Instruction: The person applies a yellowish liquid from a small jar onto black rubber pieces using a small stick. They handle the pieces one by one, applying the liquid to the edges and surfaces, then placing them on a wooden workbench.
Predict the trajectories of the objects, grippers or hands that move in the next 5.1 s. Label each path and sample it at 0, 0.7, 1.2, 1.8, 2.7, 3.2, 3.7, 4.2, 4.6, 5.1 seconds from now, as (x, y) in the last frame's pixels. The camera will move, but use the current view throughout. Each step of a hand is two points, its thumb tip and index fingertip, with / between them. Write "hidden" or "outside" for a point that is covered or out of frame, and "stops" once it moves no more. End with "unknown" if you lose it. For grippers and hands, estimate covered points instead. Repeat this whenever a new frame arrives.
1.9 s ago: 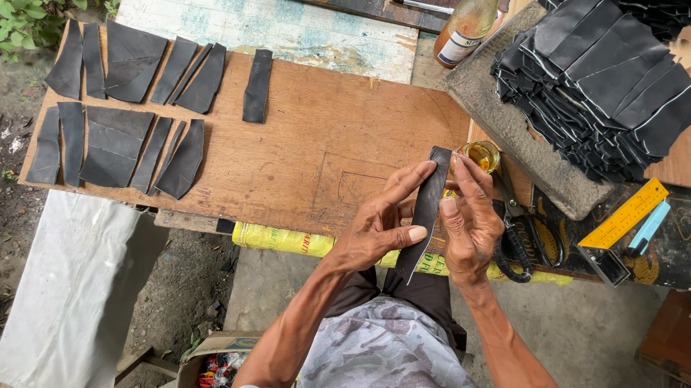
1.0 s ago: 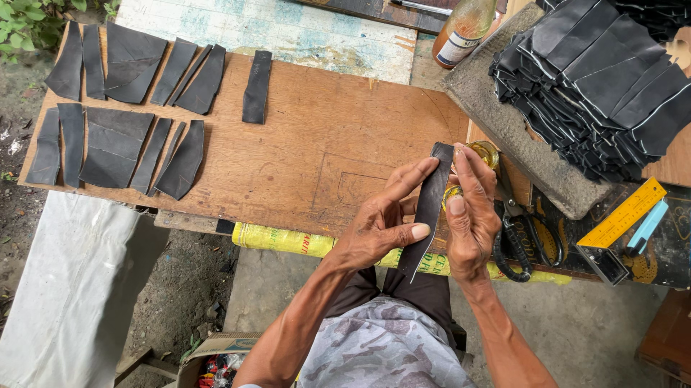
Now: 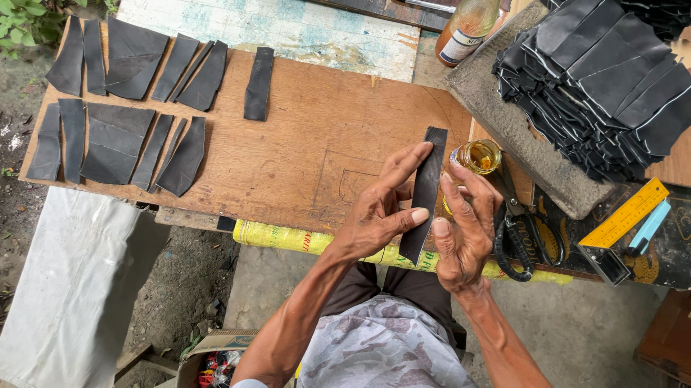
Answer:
narrow black rubber strip: (425, 194) (405, 183) (410, 182) (416, 162) (409, 152) (400, 147) (385, 139) (333, 153) (286, 82) (279, 69)
left hand: (427, 216)/(427, 146) (412, 215)/(406, 158) (417, 226)/(411, 154) (426, 218)/(413, 133) (425, 210)/(401, 123) (417, 203)/(390, 120) (410, 188)/(371, 112) (288, 148)/(262, 146) (273, 108)/(257, 113) (276, 98)/(261, 102)
right hand: (440, 221)/(440, 181) (500, 182)/(483, 171) (506, 179)/(484, 169) (437, 211)/(441, 180) (441, 227)/(434, 195) (425, 224)/(424, 191) (429, 231)/(425, 206) (374, 157)/(397, 105) (295, 50)/outside (282, 47)/outside

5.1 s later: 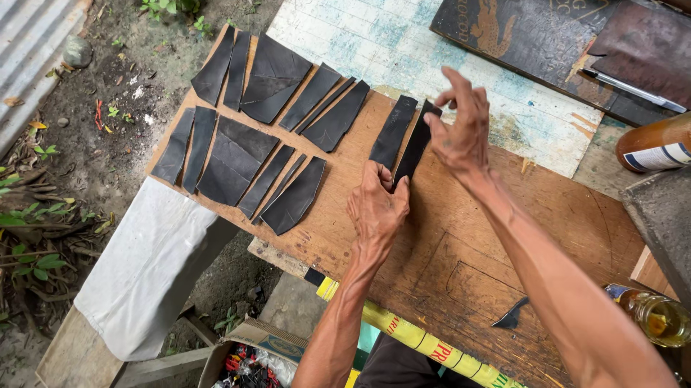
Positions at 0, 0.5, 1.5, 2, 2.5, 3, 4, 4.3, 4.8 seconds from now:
wide black rubber piece: outside outside outside outside outside outside outside (535, 290) (509, 303)
grey slab stacked with black rubber pieces: (672, 226) (672, 226) outside outside outside outside stops
left hand: (406, 179)/(388, 179) (450, 202)/(439, 196) (687, 204)/(653, 193) (669, 210)/(643, 189) outside outside outside (608, 343)/(597, 325) (563, 353)/(540, 283)
right hand: (426, 118)/(441, 68) (480, 182)/(504, 146) outside outside outside outside outside outside (671, 351)/(646, 307)

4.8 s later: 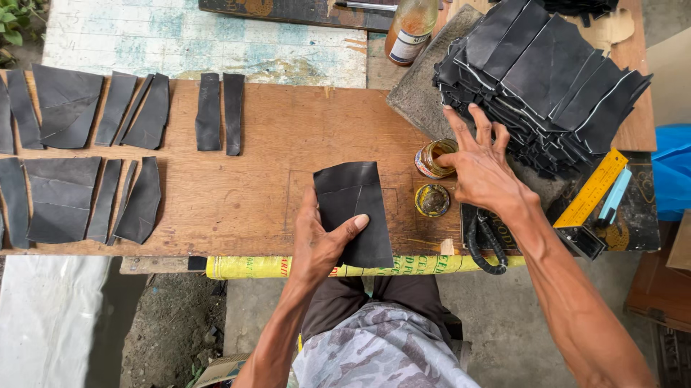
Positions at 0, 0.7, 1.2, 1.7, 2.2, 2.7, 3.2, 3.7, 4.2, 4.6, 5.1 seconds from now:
wide black rubber piece: (355, 212) (363, 213) (365, 216) (374, 218) (375, 223) (373, 219) (364, 207) (363, 198) (355, 186) (351, 180) (366, 193)
left hand: (366, 218)/(339, 176) (377, 221)/(326, 161) (380, 232)/(365, 183) (385, 235)/(371, 179) (383, 242)/(376, 182) (383, 236)/(375, 177) (379, 223)/(362, 167) (382, 212)/(358, 159) (373, 199)/(345, 148) (370, 194)/(341, 145) (379, 210)/(364, 155)
right hand: (465, 188)/(438, 165) (476, 179)/(455, 171) (475, 178)/(453, 172) (418, 193)/(419, 167) (411, 201)/(408, 169) (406, 209)/(404, 176) (420, 217)/(406, 198) (409, 221)/(405, 194) (405, 234)/(400, 205) (396, 242)/(397, 218) (409, 240)/(394, 193)

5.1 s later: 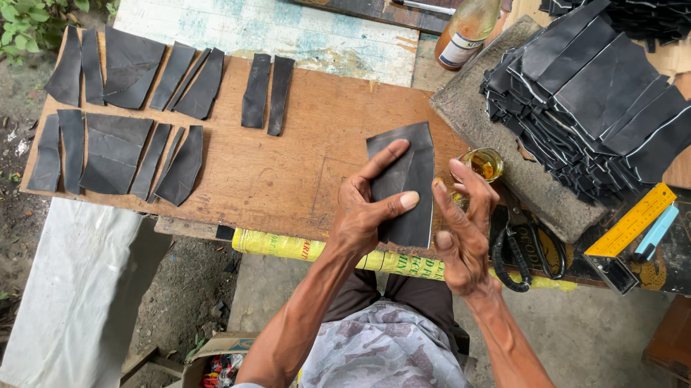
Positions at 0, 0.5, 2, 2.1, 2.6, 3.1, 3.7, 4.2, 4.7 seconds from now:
wide black rubber piece: (403, 184) (414, 217) (415, 201) (423, 204) (435, 201) (434, 194) (428, 184) (415, 173) (407, 165)
left hand: (414, 203)/(405, 147) (412, 232)/(427, 179) (389, 214)/(406, 192) (402, 224)/(413, 198) (434, 241)/(439, 191) (435, 236)/(438, 184) (432, 223)/(430, 171) (428, 210)/(416, 156) (423, 202)/(410, 151)
right hand: (443, 236)/(433, 187) (485, 197)/(478, 161) (505, 186)/(499, 181) (506, 184)/(504, 172) (472, 203)/(486, 171) (475, 214)/(475, 186) (478, 226)/(480, 192) (456, 230)/(457, 198) (433, 225)/(448, 202)

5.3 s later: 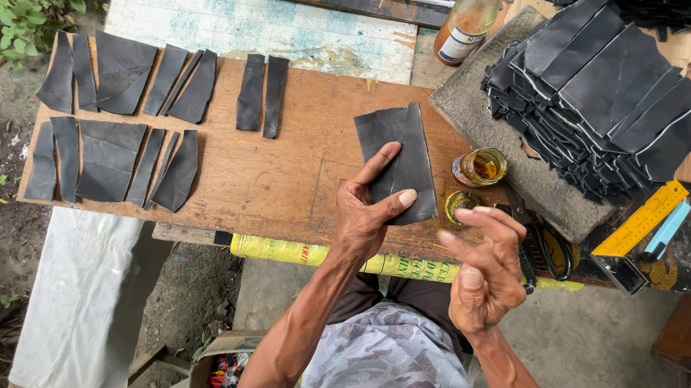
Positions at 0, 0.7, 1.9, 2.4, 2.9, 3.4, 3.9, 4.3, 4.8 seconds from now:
wide black rubber piece: (397, 164) (428, 200) (370, 167) (316, 98) stops
thin tapered black rubber sliver: (644, 99) (644, 99) (644, 99) (644, 99) (644, 99) (644, 99) (644, 99) (647, 102) (622, 100)
left hand: (413, 200)/(400, 148) (428, 241)/(434, 184) (324, 186)/(296, 156) (310, 122)/(306, 140) (305, 128)/(299, 131) (326, 131)/(319, 112) (628, 105)/(669, 75) (616, 115)/(661, 80) (674, 85)/(643, 77)
right hand: (463, 263)/(444, 226) (486, 203)/(485, 150) (420, 157)/(456, 99) (343, 125)/(333, 69) (337, 114)/(335, 62) (477, 149)/(480, 138) (648, 143)/outside (688, 125)/outside outside

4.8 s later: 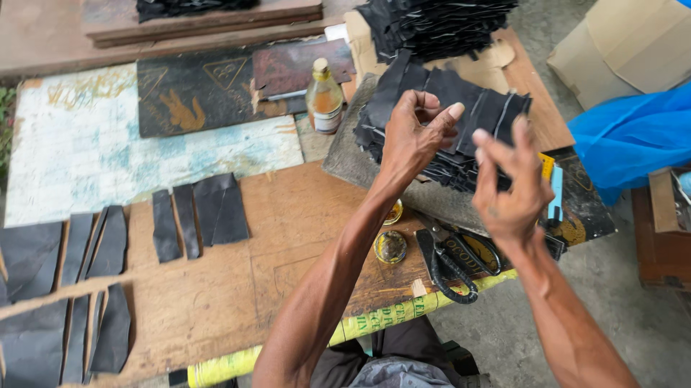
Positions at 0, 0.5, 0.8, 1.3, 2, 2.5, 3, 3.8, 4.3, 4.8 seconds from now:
thin tapered black rubber sliver: (456, 116) (319, 232) (301, 255) (319, 264) (324, 261) (322, 263) (314, 254) (311, 248) (301, 236) (298, 234)
left hand: (456, 110)/(437, 109) (319, 229)/(313, 204) (302, 252)/(293, 224) (321, 266)/(310, 227) (325, 275)/(312, 223) (326, 277)/(312, 222) (318, 270)/(304, 216) (315, 262)/(297, 209) (312, 259)/(281, 199) (309, 252)/(275, 198)
right hand: (485, 148)/(525, 120) (407, 226)/(375, 211) (404, 226)/(375, 213) (411, 214)/(387, 214) (350, 237)/(344, 214) (336, 252)/(330, 225) (331, 268)/(324, 249) (325, 287)/(321, 258) (342, 289)/(334, 253) (319, 292)/(322, 261)

